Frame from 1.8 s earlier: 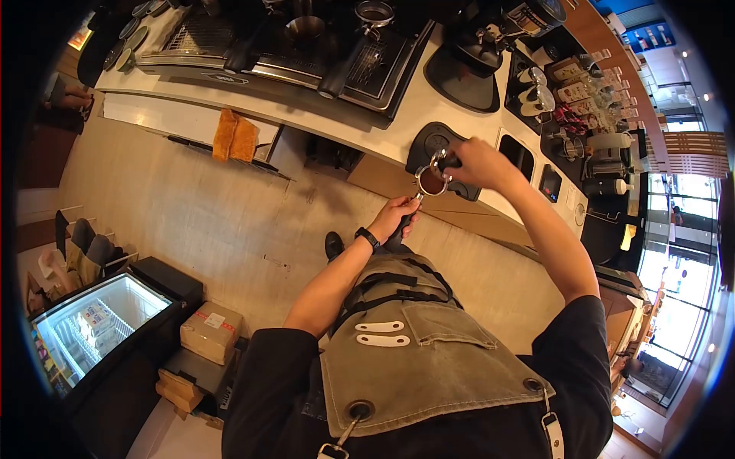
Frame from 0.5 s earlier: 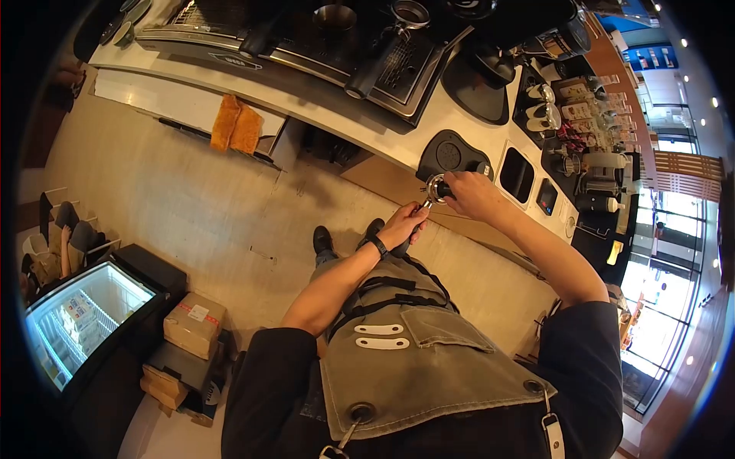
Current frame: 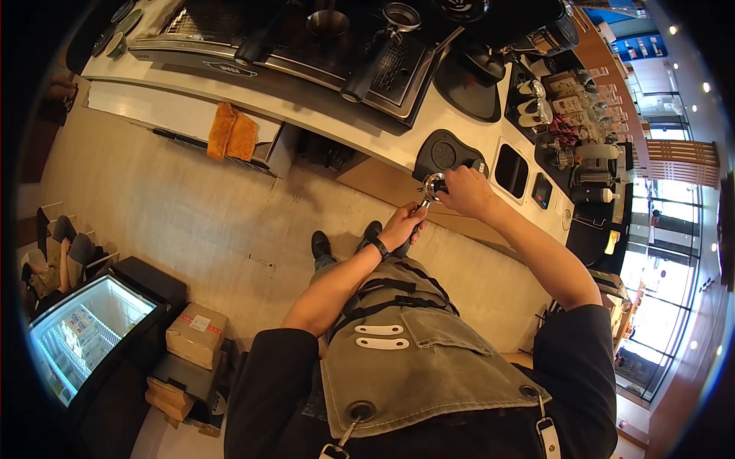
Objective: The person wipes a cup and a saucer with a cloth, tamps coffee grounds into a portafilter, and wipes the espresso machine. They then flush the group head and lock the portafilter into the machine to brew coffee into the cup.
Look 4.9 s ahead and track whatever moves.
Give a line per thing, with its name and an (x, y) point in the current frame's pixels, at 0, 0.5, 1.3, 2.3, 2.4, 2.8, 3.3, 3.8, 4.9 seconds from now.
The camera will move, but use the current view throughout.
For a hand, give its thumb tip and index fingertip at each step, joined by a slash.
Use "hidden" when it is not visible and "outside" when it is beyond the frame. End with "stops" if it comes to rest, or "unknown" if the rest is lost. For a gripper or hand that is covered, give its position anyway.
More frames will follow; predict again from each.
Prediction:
black-handled portafilter: (424, 203) (425, 204) (427, 205) (367, 264) (346, 274) (229, 279) (126, 218) (107, 163) (98, 103)
metal coffee tamper: (439, 185) (439, 185) (449, 183) (460, 144) stops
left hand: (426, 207)/(423, 218) (426, 209)/(423, 219) (426, 206)/(427, 217) (371, 273)/(368, 281) (347, 282)/(351, 288) (228, 288)/(242, 288) (125, 225)/(136, 236) (106, 171)/(110, 182) (93, 111)/(91, 124)
right hand: (442, 195)/(455, 188) (443, 191)/(456, 188) (451, 183)/(467, 183) (384, 205)/(371, 212) (379, 206)/(367, 208) (241, 238)/(238, 241) (97, 197)/(102, 165) unknown

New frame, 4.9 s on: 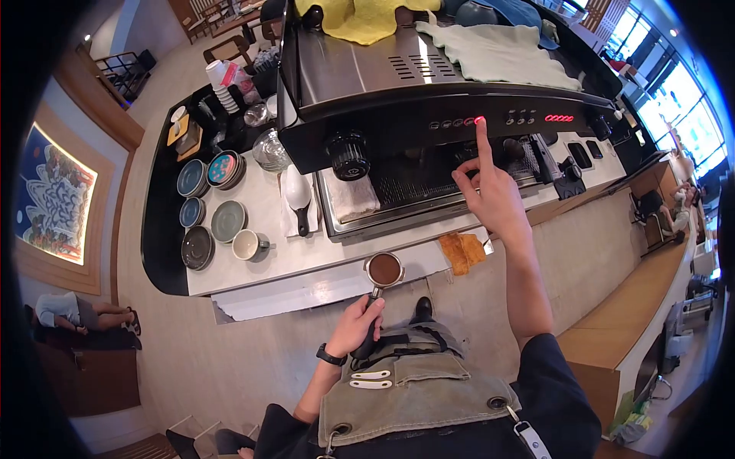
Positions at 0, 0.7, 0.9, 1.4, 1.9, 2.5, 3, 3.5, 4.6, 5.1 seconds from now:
black-handled portafilter: (376, 293) (387, 292) (391, 290) (402, 289) (403, 291) (373, 296) (357, 293) (366, 292) (360, 296) (360, 301)
orange cloth: (463, 251) (457, 249) (455, 248) (475, 259) (465, 272) (442, 161) (398, 166) (444, 160) (431, 169) (422, 182)
left hand: (382, 301)/(377, 314) (391, 301)/(393, 310) (396, 298)/(397, 307) (408, 296)/(408, 305) (408, 299)/(407, 308) (379, 303)/(379, 314) (361, 301)/(364, 311) (372, 301)/(371, 313) (365, 305)/(368, 312) (365, 309)/(368, 317)
right hand: (460, 176)/(487, 121) (460, 251)/(467, 247) (456, 255)/(462, 248) (490, 248)/(479, 243) (483, 262)/(467, 256) (425, 165)/(432, 152) (376, 181)/(372, 164) (435, 175)/(434, 165) (424, 193)/(421, 184) (424, 205)/(421, 197)

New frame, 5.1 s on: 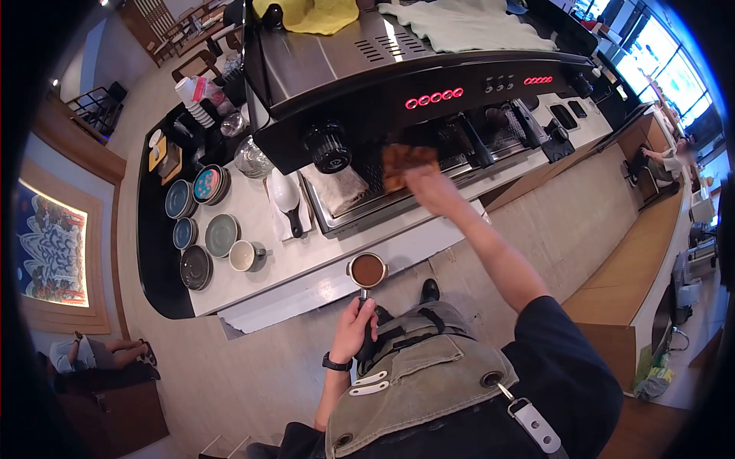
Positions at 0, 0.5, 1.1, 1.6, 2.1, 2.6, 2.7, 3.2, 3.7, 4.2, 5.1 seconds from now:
black-handled portafilter: (364, 294) (356, 295) (378, 283) (411, 252) (458, 209) (455, 190) (442, 177) (401, 154) (394, 151) (403, 153) (435, 138)
orange cloth: (409, 164) (408, 178) (454, 177) (462, 217) (464, 224) stops
left hand: (371, 301)/(375, 309) (362, 303)/(365, 313) (383, 290)/(384, 300) (418, 259)/(420, 265) (463, 211)/(466, 209) (440, 198)/(454, 201) (425, 213)/(433, 211) (393, 260)/(395, 250) (389, 265)/(392, 255) (377, 239)/(378, 230) (493, 160)/(489, 161)
right hand: (414, 187)/(409, 179) (408, 195)/(405, 181) (457, 191)/(453, 177) (461, 229)/(462, 215) (465, 247)/(451, 225) (456, 214)/(450, 215) (438, 204)/(435, 202) (379, 162)/(385, 161) (373, 150)/(378, 151) (385, 152)/(391, 154) (430, 179)/(424, 174)

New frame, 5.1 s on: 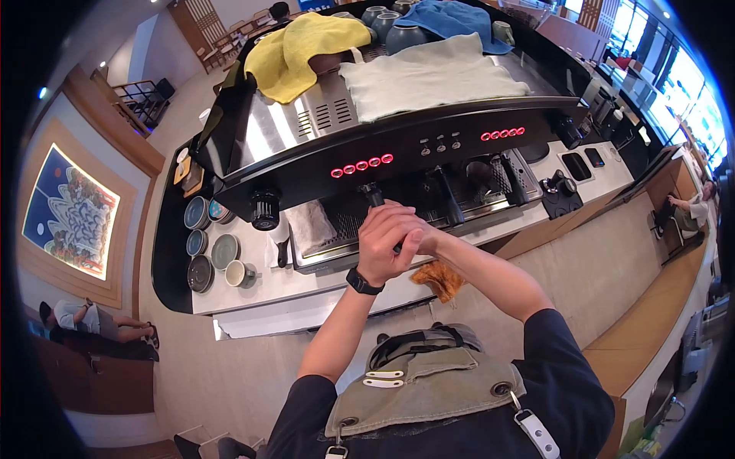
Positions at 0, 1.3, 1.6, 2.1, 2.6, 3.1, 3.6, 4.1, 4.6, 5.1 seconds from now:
black-handled portafilter: (376, 201) (383, 218) stops
green cup with cream interior: (238, 273) (238, 273) (238, 273) (235, 275) (325, 291) (390, 240) (362, 205) stops
left hand: (419, 228)/(417, 229) (340, 247)/(337, 235) (251, 288)/(225, 286) (247, 281)/(215, 268) (333, 311)/(301, 264) (337, 240)/(327, 222) (320, 242)/(318, 236) (310, 253)/(303, 243) (309, 254)/(308, 247) (309, 254)/(308, 247)
right hand: (376, 238)/(372, 232) (411, 268)/(396, 265) (428, 335)/(427, 326) (433, 344)/(439, 337) (344, 305)/(344, 302) (410, 260)/(406, 264) (376, 214)/(377, 225) stops

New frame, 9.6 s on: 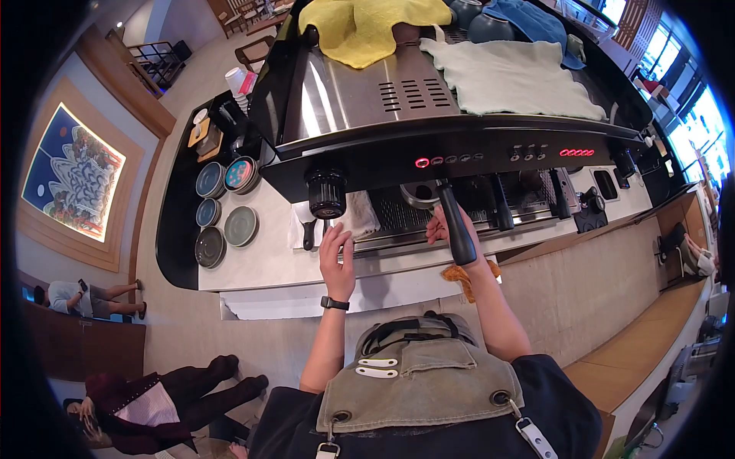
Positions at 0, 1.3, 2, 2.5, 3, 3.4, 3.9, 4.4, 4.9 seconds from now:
right hand: (438, 207)/(435, 212) (432, 222)/(428, 228) (393, 316)/(385, 303) (367, 329)/(365, 298) (426, 317)/(430, 297) (430, 321)/(431, 297) (432, 306)/(432, 292) stops

